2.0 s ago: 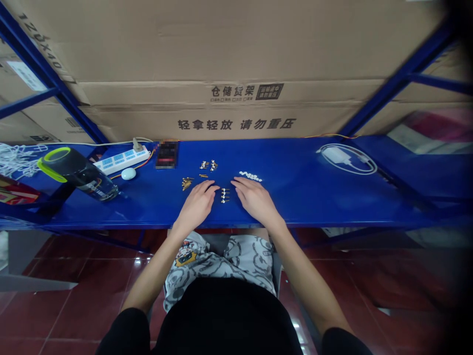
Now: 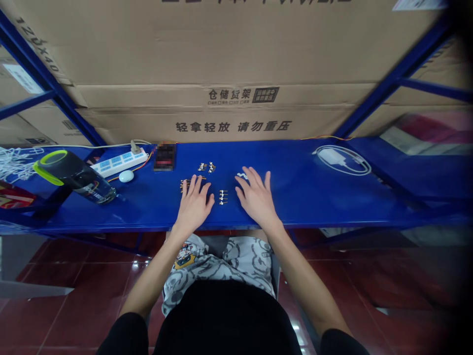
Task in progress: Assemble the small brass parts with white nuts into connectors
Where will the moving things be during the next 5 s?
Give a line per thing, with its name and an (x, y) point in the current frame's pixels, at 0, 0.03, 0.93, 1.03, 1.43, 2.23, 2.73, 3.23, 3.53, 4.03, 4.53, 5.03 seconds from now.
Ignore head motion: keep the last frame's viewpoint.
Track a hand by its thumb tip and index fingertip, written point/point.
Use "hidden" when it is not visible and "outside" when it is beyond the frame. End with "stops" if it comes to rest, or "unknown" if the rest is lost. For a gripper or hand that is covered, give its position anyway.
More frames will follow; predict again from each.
small brass pin: hidden hidden (209, 189) (209, 190) (215, 191) (220, 192) (220, 193) (219, 192) (221, 196) (223, 199) (219, 188) (206, 183)
small white nut: hidden hidden hidden hidden hidden (223, 191) (222, 192) (222, 192) (222, 196) (224, 199) (215, 189) (203, 184)
left hand: (213, 195)/(211, 184) (213, 195)/(211, 184) (205, 191)/(209, 185) (206, 191)/(209, 187) (210, 190)/(211, 191) (218, 193)/(219, 192) (217, 193)/(218, 193) (216, 193)/(218, 193) (219, 196)/(220, 197) (222, 200)/(221, 201) (212, 189)/(213, 191) (199, 184)/(202, 186)
right hand: (239, 187)/(235, 177) (239, 187)/(237, 176) (241, 185)/(237, 187) (241, 184)/(236, 186) (236, 188)/(231, 189) (227, 194)/(223, 190) (226, 193)/(223, 191) (225, 196)/(223, 192) (223, 200)/(222, 196) (224, 204)/(222, 199) (227, 192)/(221, 185) (209, 208)/(212, 182)

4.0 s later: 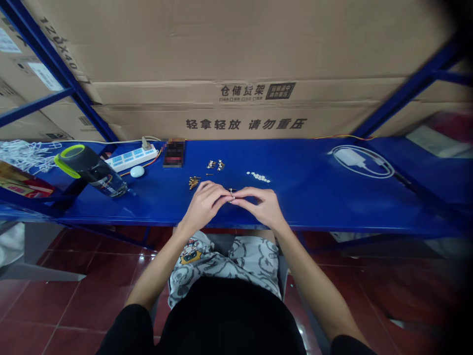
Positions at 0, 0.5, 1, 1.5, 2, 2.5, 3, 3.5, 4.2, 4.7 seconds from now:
small brass pin: (232, 197) (228, 186) (216, 180) (214, 182) (217, 181) (232, 201) (233, 200) (232, 200) (232, 200) (233, 194)
small white nut: (234, 197) (225, 187) (213, 181) (212, 182) (215, 181) (231, 201) stops
left hand: (231, 198)/(231, 199) (222, 187)/(223, 189) (209, 181)/(212, 183) (208, 181)/(212, 184) (211, 182)/(214, 184) (230, 200)/(229, 200) (230, 198)/(231, 200) (230, 200)/(231, 199) (231, 200)/(231, 201) (228, 197)/(230, 197)
right hand: (233, 202)/(231, 197) (237, 190)/(231, 183) (218, 206)/(221, 180) (216, 189)/(225, 169) (217, 169)/(223, 153) (249, 187)/(241, 184) (239, 200)/(234, 201) (235, 199)/(231, 199) (235, 201)/(230, 200) (240, 195)/(237, 196)

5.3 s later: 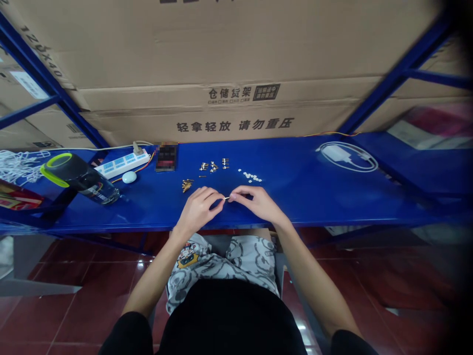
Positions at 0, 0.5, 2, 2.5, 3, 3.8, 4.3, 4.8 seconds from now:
left hand: (224, 200)/(225, 199) (223, 198)/(224, 196) (216, 198)/(224, 191) (216, 197)/(225, 191) (210, 191)/(211, 179) (207, 192)/(206, 189) (210, 192)/(210, 192) (216, 193)/(216, 194)
right hand: (232, 195)/(230, 200) (232, 192)/(229, 195) (237, 193)/(227, 188) (237, 193)/(227, 188) (252, 184)/(249, 177) (254, 183)/(247, 178) (247, 185)/(245, 187) (244, 190)/(243, 191)

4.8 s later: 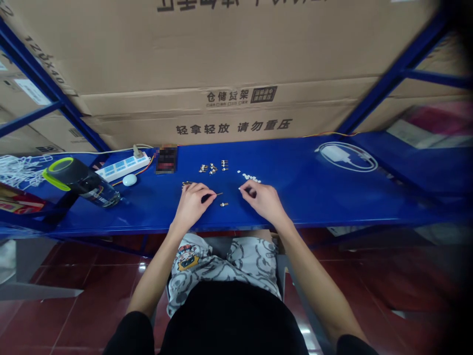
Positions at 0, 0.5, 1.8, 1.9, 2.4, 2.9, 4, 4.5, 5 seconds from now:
small white nut: (239, 188) (229, 193) (226, 195) (226, 194) (224, 196) (224, 195) stops
left hand: (215, 194)/(215, 196) (218, 195)/(219, 196) (221, 196)/(223, 198) (221, 197)/(223, 198) (222, 198)/(224, 200) (223, 198)/(223, 200) (223, 198)/(223, 199) (217, 196)/(218, 197) (218, 197)/(219, 196)
right hand: (243, 190)/(242, 192) (232, 196)/(228, 192) (233, 198)/(224, 197) (233, 198)/(224, 197) (232, 200)/(223, 199) (231, 199)/(223, 197) (227, 199)/(225, 200) (225, 205)/(222, 204) (225, 202)/(223, 203)

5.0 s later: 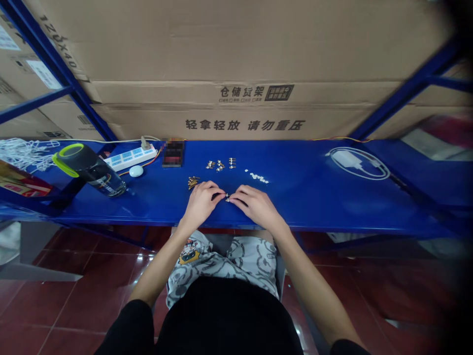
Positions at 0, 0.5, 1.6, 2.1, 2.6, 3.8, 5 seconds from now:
small brass pin: hidden hidden hidden hidden hidden (191, 185) (227, 189)
left hand: (224, 194)/(225, 194) (225, 194)/(225, 194) (218, 193)/(226, 187) (219, 193)/(225, 186) (219, 192)/(225, 189) (190, 189)/(189, 188) (222, 189)/(223, 190)
right hand: (232, 200)/(228, 201) (238, 192)/(231, 191) (242, 193)/(234, 185) (243, 193)/(234, 185) (257, 184)/(257, 175) (260, 184)/(256, 185) (250, 187)/(248, 190)

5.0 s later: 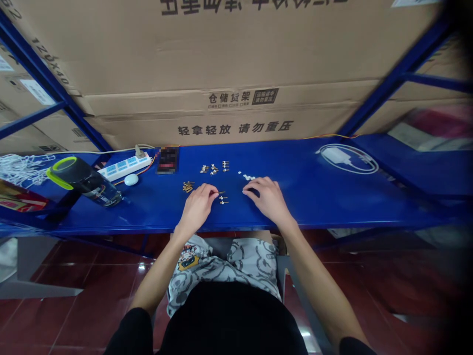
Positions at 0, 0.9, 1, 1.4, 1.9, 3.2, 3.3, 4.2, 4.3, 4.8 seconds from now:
small white nut: (244, 190) (233, 196) (232, 197) (227, 199) (230, 199) (224, 194) (224, 192) (222, 195) stops
left hand: (217, 193)/(217, 194) (221, 197)/(222, 198) (222, 197)/(222, 198) (223, 198)/(223, 200) (224, 199)/(226, 200) (220, 195)/(223, 194) (218, 194)/(223, 193) (214, 195)/(221, 194) (213, 195)/(220, 193) (212, 197)/(220, 188)
right hand: (244, 189)/(243, 192) (233, 198)/(231, 196) (232, 199)/(231, 198) (231, 201)/(227, 200) (232, 201)/(229, 200) (233, 193)/(229, 195) (231, 192)/(227, 194) (232, 193)/(226, 195) (233, 193)/(227, 194) (237, 192)/(230, 186)

